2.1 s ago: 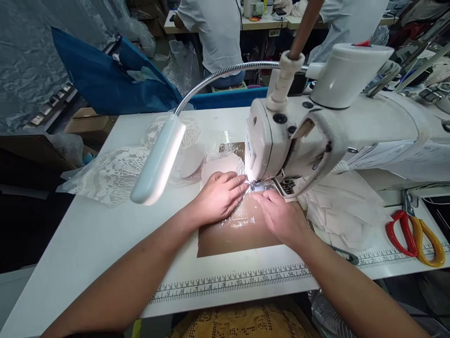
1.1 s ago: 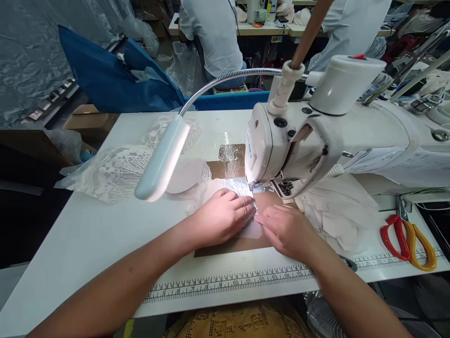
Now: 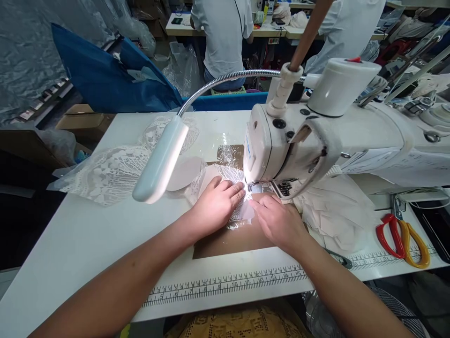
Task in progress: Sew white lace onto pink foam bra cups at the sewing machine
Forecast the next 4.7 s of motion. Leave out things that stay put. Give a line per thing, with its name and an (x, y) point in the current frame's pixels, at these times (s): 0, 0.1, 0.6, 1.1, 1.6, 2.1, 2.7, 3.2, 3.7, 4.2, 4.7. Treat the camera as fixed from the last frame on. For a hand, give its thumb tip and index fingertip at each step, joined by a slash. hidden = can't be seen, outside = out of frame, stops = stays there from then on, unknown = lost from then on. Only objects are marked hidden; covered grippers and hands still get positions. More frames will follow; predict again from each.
pink foam bra cup with white lace: (219, 190) (219, 188) (216, 184) (211, 220) (226, 258) (220, 272) (216, 270) (217, 276) (221, 276) (233, 291) (232, 310)
black thread snips: (340, 259) (340, 259) (327, 260) (316, 261) (316, 254) (288, 241) (249, 222) (248, 225) (250, 222) (252, 225) (256, 241)
left hand: (237, 201)/(245, 193) (236, 198)/(244, 190) (239, 201)/(239, 186) (233, 219)/(236, 225) (229, 222)/(232, 189) (237, 227)/(237, 221) (238, 226)/(241, 227) (244, 234)/(220, 235) unknown
right hand: (263, 210)/(250, 203) (262, 209)/(249, 198) (264, 210)/(250, 198) (324, 261)/(303, 245) (325, 261)/(311, 247) (287, 244)/(272, 226) (246, 226)/(242, 216) (243, 228)/(241, 221) (241, 226)/(239, 211) (241, 230)/(244, 226) (246, 238)/(245, 236)

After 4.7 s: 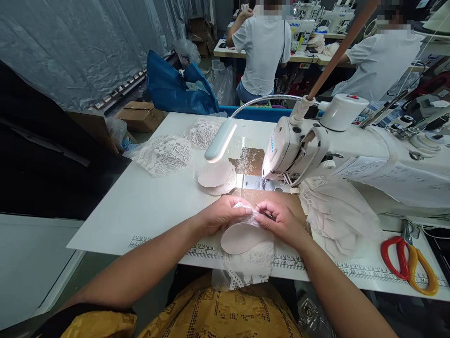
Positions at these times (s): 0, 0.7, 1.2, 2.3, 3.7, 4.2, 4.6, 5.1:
pink foam bra cup with white lace: (245, 241) (248, 243) (252, 244) (273, 254) stops
pink foam bra cup with white lace: (215, 176) (215, 176) (219, 185) (224, 225) (222, 221) (227, 223) stops
black thread snips: (266, 214) (260, 211) (252, 238) (261, 194) (257, 204) (263, 201) (257, 203) (257, 201)
left hand: (254, 212)/(254, 215) (257, 218)/(247, 226) (229, 180)/(230, 171) (247, 206)/(245, 209) (232, 200)/(236, 199) (244, 201)/(246, 202) (244, 197)/(245, 202) (244, 197)/(247, 201)
right hand: (257, 214)/(256, 216) (256, 212)/(254, 213) (262, 234)/(256, 237) (257, 197)/(251, 195) (245, 210)/(245, 203) (253, 202)/(252, 196) (254, 204)/(249, 192) (257, 202)/(253, 191)

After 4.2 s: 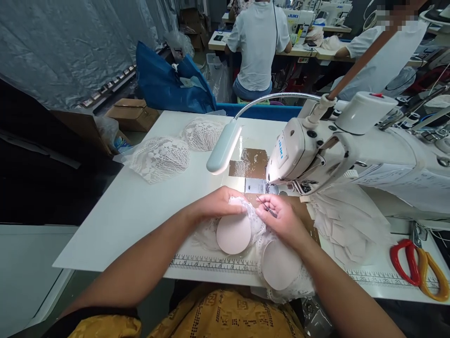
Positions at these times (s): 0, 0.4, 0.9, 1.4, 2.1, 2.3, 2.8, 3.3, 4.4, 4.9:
pink foam bra cup with white lace: (231, 233) (232, 231) (233, 229) (233, 230) (234, 227) (234, 228) (234, 230) (234, 235) (239, 218) (240, 214)
black thread snips: (269, 208) (262, 210) (263, 209) (270, 210) (271, 210) (271, 211) (268, 216) (265, 219) (293, 200) (310, 214)
right hand: (258, 209)/(256, 202) (260, 213)/(254, 198) (263, 210)/(257, 197) (260, 208)/(265, 217) (263, 211)/(260, 202) (261, 214)/(260, 205) (259, 217)/(256, 213) (256, 223)/(251, 217) (292, 202)/(292, 200) (273, 216)/(267, 213)

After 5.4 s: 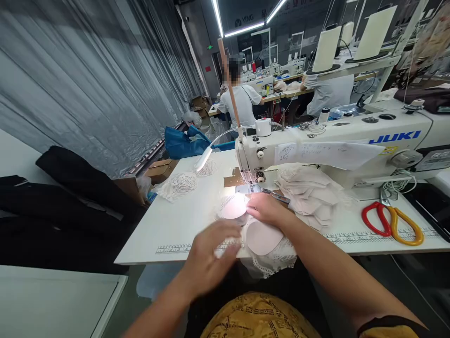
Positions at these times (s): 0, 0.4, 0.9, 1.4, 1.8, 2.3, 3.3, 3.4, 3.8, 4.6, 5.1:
pink foam bra cup with white lace: (234, 207) (243, 206) (242, 202) (240, 201) (238, 199) (239, 199) (239, 198) (239, 198) (239, 193) (237, 189) (230, 208)
black thread snips: (281, 198) (281, 198) (281, 198) (281, 198) (281, 198) (281, 198) (281, 198) (281, 198) (281, 198) (271, 194) (266, 191)
right hand: (249, 210)/(255, 214) (257, 207)/(262, 209) (256, 203)/(255, 201) (257, 200)/(255, 202) (259, 202)/(254, 202) (259, 199)/(252, 197) (258, 201)/(251, 199) (259, 200)/(252, 198) (260, 198)/(252, 194) (265, 194)/(260, 192) (280, 200)/(274, 197)

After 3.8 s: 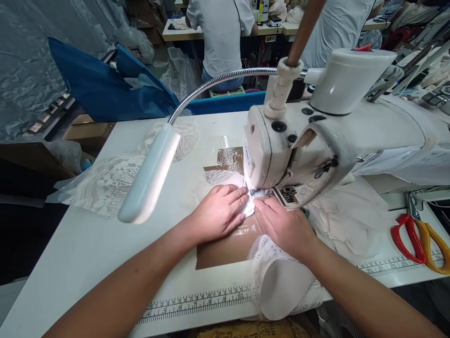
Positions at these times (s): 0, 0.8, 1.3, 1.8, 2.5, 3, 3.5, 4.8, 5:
pink foam bra cup with white lace: (284, 284) (284, 284) (284, 284) (284, 284) (284, 284) (284, 284) (284, 284) outside outside
pink foam bra cup with white lace: (228, 192) (224, 188) (213, 235) (210, 246) (214, 256) (213, 254) (214, 260) (12, 187) outside
black thread snips: (304, 212) (285, 203) (275, 198) (267, 226) (245, 219) (242, 218) (239, 221) (148, 173) (129, 144)
left hand: (245, 214)/(249, 201) (242, 210)/(247, 194) (219, 230)/(222, 201) (217, 224)/(215, 219) (226, 228)/(231, 220) (231, 223)/(235, 220) (236, 232)/(223, 238) outside (10, 172)/(8, 170)
right hand: (269, 213)/(254, 204) (277, 208)/(266, 200) (295, 213)/(283, 204) (255, 227)/(258, 226) (233, 222)/(233, 221) (236, 224)/(233, 215) (234, 226)/(233, 221) (145, 178)/(137, 163) (130, 150)/(115, 134)

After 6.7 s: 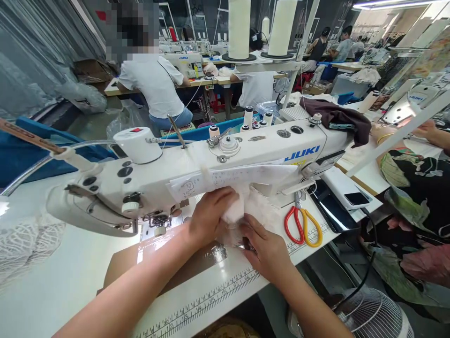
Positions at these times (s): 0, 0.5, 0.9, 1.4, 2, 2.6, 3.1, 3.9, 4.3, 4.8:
black thread snips: (246, 244) (222, 276) (234, 272) stops
pink foam bra cup with white lace: (234, 214) outside outside outside outside stops
pink foam bra cup with white lace: (236, 216) outside outside outside outside outside outside (101, 330) outside outside
left hand: (231, 212)/(241, 199) (148, 314)/(153, 310) outside/(122, 325) outside outside outside outside outside/(136, 305) outside outside
right hand: (247, 246)/(237, 228) (226, 280)/(215, 270) outside/(99, 337) outside/(100, 319) outside (123, 335)/(123, 337) outside/(121, 327) outside outside outside

